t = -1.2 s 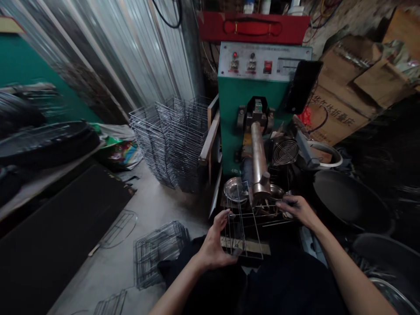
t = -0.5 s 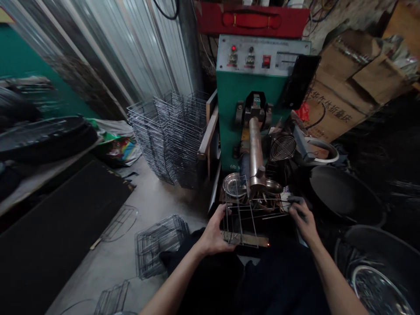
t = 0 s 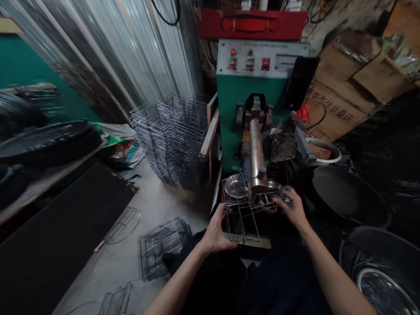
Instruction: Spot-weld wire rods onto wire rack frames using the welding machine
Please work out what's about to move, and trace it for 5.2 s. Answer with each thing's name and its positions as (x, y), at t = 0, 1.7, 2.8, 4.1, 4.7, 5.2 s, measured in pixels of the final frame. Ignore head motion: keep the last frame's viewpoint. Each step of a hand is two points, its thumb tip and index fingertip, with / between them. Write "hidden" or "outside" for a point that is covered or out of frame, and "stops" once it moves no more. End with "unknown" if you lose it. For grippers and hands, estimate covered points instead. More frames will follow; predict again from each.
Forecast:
wire rack frame with arched handle: (248, 214) outside outside (270, 307) outside (253, 279)
right hand: (272, 197)/(281, 203) (294, 229)/(284, 223) (270, 212)/(267, 210) (269, 206)/(266, 207) (337, 253)/(325, 259) (375, 293)/(377, 293)

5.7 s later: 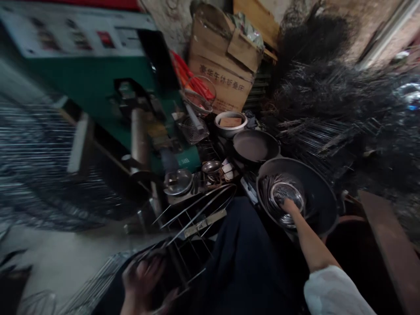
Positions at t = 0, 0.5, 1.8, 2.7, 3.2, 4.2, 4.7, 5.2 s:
wire rack frame with arched handle: (171, 239) (162, 229) (139, 220) (137, 220) (133, 231) (150, 227) (158, 225) (132, 257)
dark metal pliers: hidden hidden hidden hidden hidden hidden (248, 183) (215, 212)
right hand: (281, 205)/(283, 202) (252, 184)/(251, 183) (170, 196)/(162, 198) (172, 191)/(172, 191) (182, 201)/(179, 202) (240, 175)/(243, 173) (248, 180)/(246, 181) (228, 230)/(225, 224)

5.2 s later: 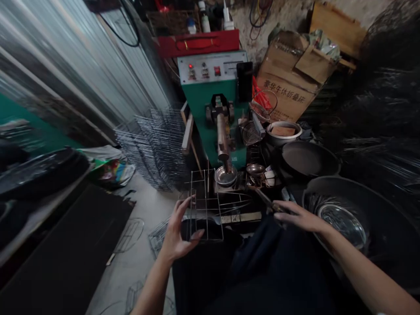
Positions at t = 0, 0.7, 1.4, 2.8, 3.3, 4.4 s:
wire rack frame with arched handle: (211, 206) (211, 211) (205, 194) hidden (213, 199) (207, 192)
dark metal pliers: (265, 199) (255, 208) (260, 189) hidden hidden hidden
left hand: (201, 225)/(192, 197) (206, 231)/(204, 200) (220, 218)/(209, 198) unknown
right hand: (276, 216)/(271, 214) (262, 216)/(257, 207) (265, 197)/(266, 191) (329, 217)/(331, 215) (246, 185)/(241, 185) (233, 180)/(225, 180)

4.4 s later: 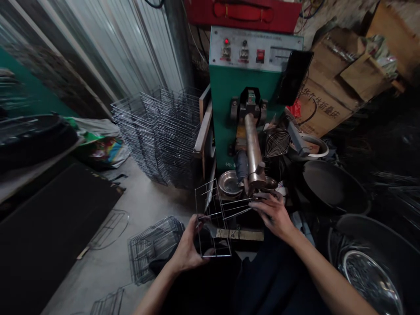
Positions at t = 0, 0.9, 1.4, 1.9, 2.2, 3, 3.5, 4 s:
wire rack frame with arched handle: (220, 215) (218, 204) (218, 209) (218, 218) (225, 212) (213, 195) (208, 188) (206, 179)
left hand: (210, 249)/(204, 217) (209, 234)/(203, 205) (213, 244)/(203, 209) (204, 264)/(190, 213) (214, 263)/(194, 209) (195, 251)/(181, 194) (194, 248)/(175, 190) (194, 228)/(177, 179)
right hand: (257, 207)/(248, 205) (261, 195)/(259, 193) unknown

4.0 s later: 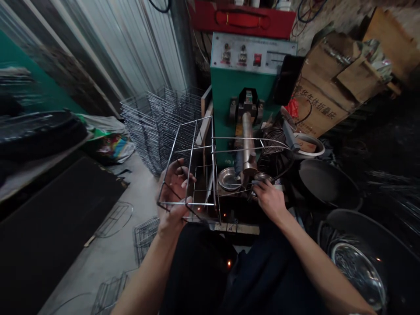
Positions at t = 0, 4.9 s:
left hand: (193, 198)/(181, 162) (227, 256)/(222, 217)

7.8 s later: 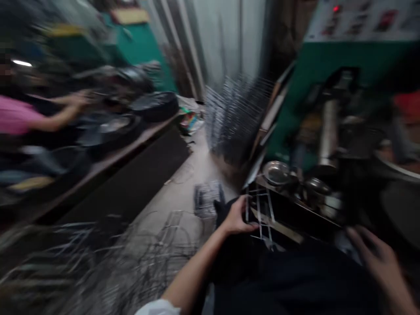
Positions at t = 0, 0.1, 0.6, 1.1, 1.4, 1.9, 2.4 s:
wire rack frame with arched handle: (264, 219) (264, 214) (277, 208) (291, 203) (292, 196) (294, 192) (296, 188)
left hand: (260, 229)/(255, 201) (259, 226)/(255, 199) (264, 234)/(260, 199) (273, 228)/(273, 196) (275, 219)/(275, 189) (281, 212)/(281, 182) (282, 209)/(282, 179)

